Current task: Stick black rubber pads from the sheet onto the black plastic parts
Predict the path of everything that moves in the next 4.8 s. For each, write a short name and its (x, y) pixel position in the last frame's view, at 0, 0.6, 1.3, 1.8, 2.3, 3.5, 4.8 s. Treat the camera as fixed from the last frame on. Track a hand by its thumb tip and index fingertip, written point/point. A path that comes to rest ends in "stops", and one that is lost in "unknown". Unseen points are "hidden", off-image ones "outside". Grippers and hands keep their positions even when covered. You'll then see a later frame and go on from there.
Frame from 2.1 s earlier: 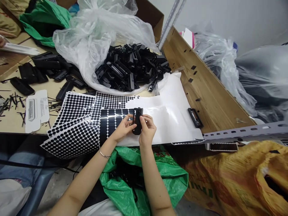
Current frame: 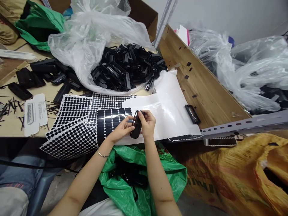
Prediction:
black plastic part: hidden hidden (120, 109) (126, 118) (129, 118) (129, 118) (133, 121)
left hand: (136, 126)/(136, 120) (123, 112)/(129, 114) (115, 112)/(117, 107) (123, 115)/(123, 110) (128, 116)/(129, 114) (126, 118)/(125, 117) (136, 126)/(133, 122)
right hand: (138, 111)/(139, 113) (137, 175)/(127, 156) (123, 113)/(123, 105) (129, 97)/(128, 98) (132, 116)/(132, 118) (134, 116)/(134, 113) (137, 121)/(135, 123)

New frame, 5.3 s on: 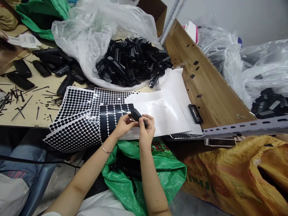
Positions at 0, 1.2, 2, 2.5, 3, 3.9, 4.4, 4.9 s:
black plastic part: (137, 117) (139, 118) (140, 123) (141, 128) (142, 131) hidden hidden hidden
white sheet with oblong black pads: (147, 116) (147, 116) (147, 116) (147, 116) (147, 116) (150, 116) (156, 116) (157, 115)
sheet of round black pads: (75, 132) (75, 132) (75, 132) (75, 132) (75, 132) (74, 130) (91, 127) (88, 123)
left hand: (141, 122)/(138, 119) (140, 122)/(138, 120) (142, 125)/(140, 122) (142, 128)/(142, 125) (142, 126)/(143, 122) (85, 127)/(81, 117) (98, 109)/(96, 98) (85, 137)/(93, 125)
right hand: (141, 118)/(139, 120) (141, 118)/(140, 121) (142, 118)/(148, 121) (142, 117)/(141, 115) (144, 123)/(150, 121) (141, 136)/(129, 123) (140, 123)/(134, 113) (128, 121)/(128, 113)

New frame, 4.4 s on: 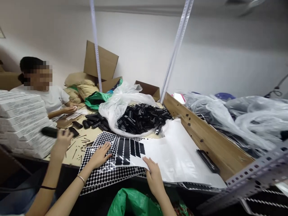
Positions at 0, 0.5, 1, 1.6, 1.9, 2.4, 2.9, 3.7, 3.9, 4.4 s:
black plastic part: hidden hidden hidden (144, 126) (131, 148) (132, 154) stops
white sheet with oblong black pads: (160, 159) (160, 158) (156, 153) (150, 157) stops
sheet of round black pads: (104, 168) (103, 163) (101, 152) stops
left hand: (112, 152)/(112, 143) (96, 182)/(105, 167) (119, 166)/(120, 145) (136, 155)/(136, 147) (130, 145)/(130, 144) (132, 151)/(131, 151) (133, 152)/(132, 151) stops
right hand: (147, 168)/(141, 157) (136, 165)/(136, 156) (137, 154)/(137, 155) (140, 131)/(143, 128) (136, 150)/(137, 144) (141, 160)/(139, 161) (141, 141)/(140, 142) (137, 147)/(137, 150) (136, 154)/(136, 157) (136, 153)/(136, 157)

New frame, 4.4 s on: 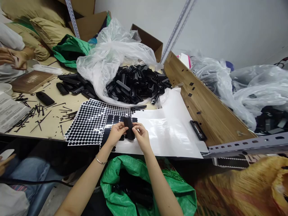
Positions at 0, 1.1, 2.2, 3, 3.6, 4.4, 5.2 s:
black plastic part: (129, 128) (121, 122) (126, 131) (127, 131) (129, 130) stops
left hand: (129, 127)/(128, 125) (120, 120)/(120, 119) (125, 130)/(125, 125) (124, 129)/(126, 125) (124, 127)/(127, 124) (129, 126)/(127, 125) (129, 126)/(128, 125)
right hand: (132, 127)/(132, 130) (134, 131)/(133, 129) (133, 133)/(134, 135) (133, 134)/(130, 135) (135, 137)/(131, 136) (135, 135)/(134, 138) (135, 134)/(134, 135)

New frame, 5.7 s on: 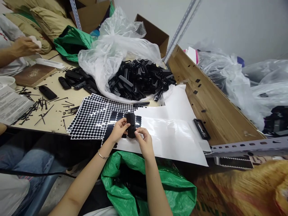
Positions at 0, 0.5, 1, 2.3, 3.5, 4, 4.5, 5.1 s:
right hand: (136, 131)/(135, 133) (136, 131)/(135, 134) (135, 131)/(135, 134) (135, 132)/(135, 133) (134, 130)/(134, 127) (128, 137)/(134, 130) (133, 134)/(133, 133) (131, 135)/(136, 135)

